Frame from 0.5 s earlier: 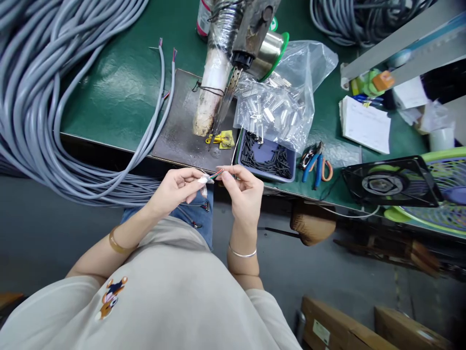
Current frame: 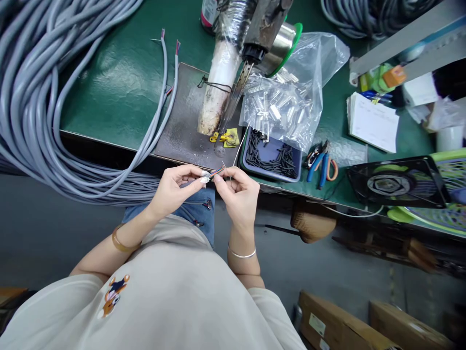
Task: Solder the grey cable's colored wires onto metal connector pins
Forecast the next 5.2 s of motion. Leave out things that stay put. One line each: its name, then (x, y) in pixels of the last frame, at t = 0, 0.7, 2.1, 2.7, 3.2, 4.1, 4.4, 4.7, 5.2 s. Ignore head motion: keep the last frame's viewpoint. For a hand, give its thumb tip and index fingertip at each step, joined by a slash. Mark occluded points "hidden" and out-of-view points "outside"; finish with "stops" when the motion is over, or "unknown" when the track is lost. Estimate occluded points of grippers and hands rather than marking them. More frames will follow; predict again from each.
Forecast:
left hand: (209, 183)/(208, 180) (208, 181)/(206, 180) (211, 187)/(214, 190) (212, 188)/(215, 189) (209, 188)/(214, 187) (210, 180)/(214, 178) (210, 180)/(214, 178) (210, 182)/(216, 179) (215, 179)/(206, 180)
right hand: (214, 176)/(214, 181) (213, 176)/(212, 181) (214, 182)/(215, 185) (219, 181)/(218, 183) (219, 183)/(226, 180) (219, 178)/(216, 180) (220, 178)/(217, 179) (221, 179)/(218, 179) (216, 178)/(212, 179)

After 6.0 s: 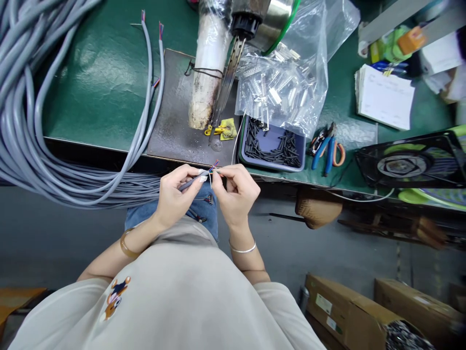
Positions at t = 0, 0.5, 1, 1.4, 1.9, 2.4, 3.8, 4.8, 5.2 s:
grey cable with colored wire ends: (202, 175) (204, 177) (206, 179) (203, 178) (204, 178) (210, 181) (209, 181) (204, 185) (201, 178)
thin silver wire strand: (236, 141) (235, 141) (236, 142) (234, 142) (235, 142) (237, 143) (236, 146) (234, 150) (235, 152)
left hand: (204, 178)/(204, 178) (204, 181)/(207, 180) (205, 183)/(209, 181) (208, 179)/(206, 179) (207, 180)/(209, 180) (208, 185)/(213, 184) (219, 185)/(215, 182) (210, 186)/(205, 187) (207, 180)/(201, 182)
right hand: (216, 172)/(213, 176) (215, 172)/(214, 175) (214, 175)/(217, 178) (213, 175)/(215, 179) (214, 174)/(216, 177) (218, 179)/(220, 180) (218, 179)/(217, 183) (231, 172)/(226, 185) (216, 184)/(213, 178)

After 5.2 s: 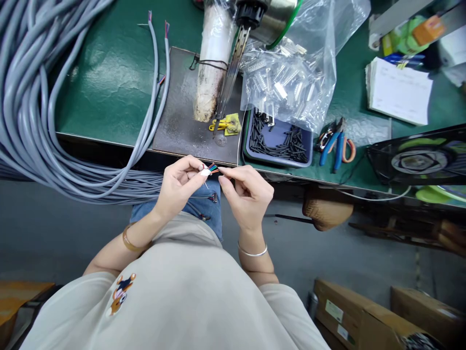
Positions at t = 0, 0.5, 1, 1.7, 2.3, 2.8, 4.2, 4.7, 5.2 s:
grey cable with colored wire ends: (205, 171) (206, 172) (205, 174) (207, 179) (204, 178) (201, 178) (197, 184) (182, 172) (200, 164)
metal multi-pin connector: hidden hidden hidden hidden hidden hidden hidden (281, 130) (297, 144)
thin silver wire strand: (240, 144) (239, 144) (237, 140) (238, 141) (248, 160) hidden hidden hidden hidden
left hand: (211, 173)/(204, 175) (215, 175)/(205, 176) (213, 175)/(206, 180) (213, 181)/(209, 185) (210, 178)/(203, 182) (209, 179)/(203, 181) (206, 189)/(200, 190) (190, 173)/(182, 170) (210, 164)/(200, 165)
right hand: (220, 177)/(217, 171) (219, 177)/(218, 177) (228, 170)/(223, 164) (220, 177)/(217, 163) (272, 174)/(266, 166) unknown

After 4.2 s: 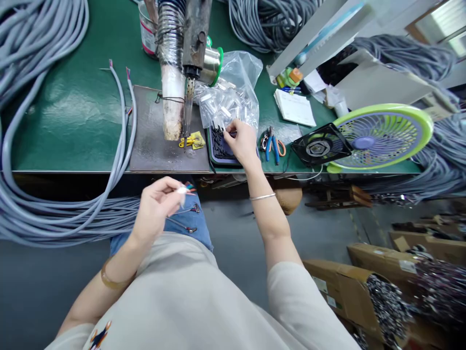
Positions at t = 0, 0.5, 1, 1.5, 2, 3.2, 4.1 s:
grey cable with colored wire ends: (181, 192) (165, 185) (180, 176) (184, 171) (182, 164) (181, 159) (181, 159)
metal multi-pin connector: hidden (235, 141) (245, 148) (206, 164) (192, 159) (191, 154) (190, 155)
left hand: (189, 193)/(185, 197) (172, 184)/(165, 184) (188, 174)/(180, 177) (191, 169)/(186, 173) (190, 164)/(184, 168) (188, 159)/(181, 162) (186, 159)/(182, 161)
right hand: (227, 134)/(225, 134) (238, 142)/(237, 142) (250, 149)/(255, 157) (215, 164)/(219, 169) (202, 166)/(203, 168) (197, 163)/(196, 164) (195, 163)/(197, 165)

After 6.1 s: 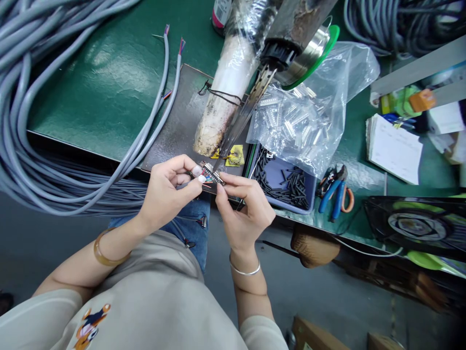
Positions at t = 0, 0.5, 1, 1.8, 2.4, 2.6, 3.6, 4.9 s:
right hand: (219, 187)/(221, 194) (218, 186)/(218, 193) (215, 184)/(217, 190) (240, 202)/(250, 196) (221, 190)/(222, 200) (222, 190)/(225, 200) (218, 189)/(221, 199) (218, 187)/(221, 195)

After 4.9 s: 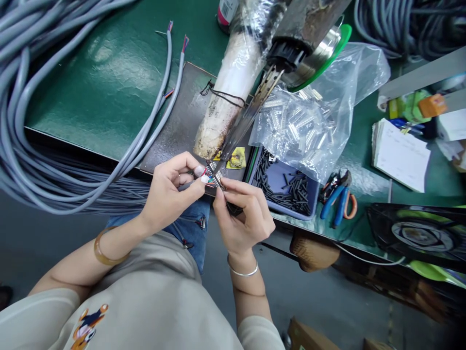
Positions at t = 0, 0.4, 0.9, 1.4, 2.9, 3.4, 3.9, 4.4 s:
grey cable with colored wire ends: (203, 178) (203, 179) (201, 179) (203, 180) (201, 180) (196, 194) (186, 203) (195, 194)
metal multi-pin connector: (215, 175) (215, 175) (213, 176) (215, 176) (213, 180) (212, 187) (206, 196) (206, 186)
left hand: (208, 181)/(200, 180) (208, 181)/(199, 179) (206, 182)/(199, 178) (208, 182)/(200, 182) (210, 184)/(200, 183) (205, 198)/(199, 193) (194, 206)/(187, 193) (204, 199)/(195, 196)
right hand: (217, 190)/(220, 200) (217, 190)/(221, 200) (216, 191)/(220, 203) (217, 189)/(219, 199) (214, 191)/(217, 201) (214, 201)/(215, 209) (261, 225)/(289, 227) (215, 199)/(216, 206)

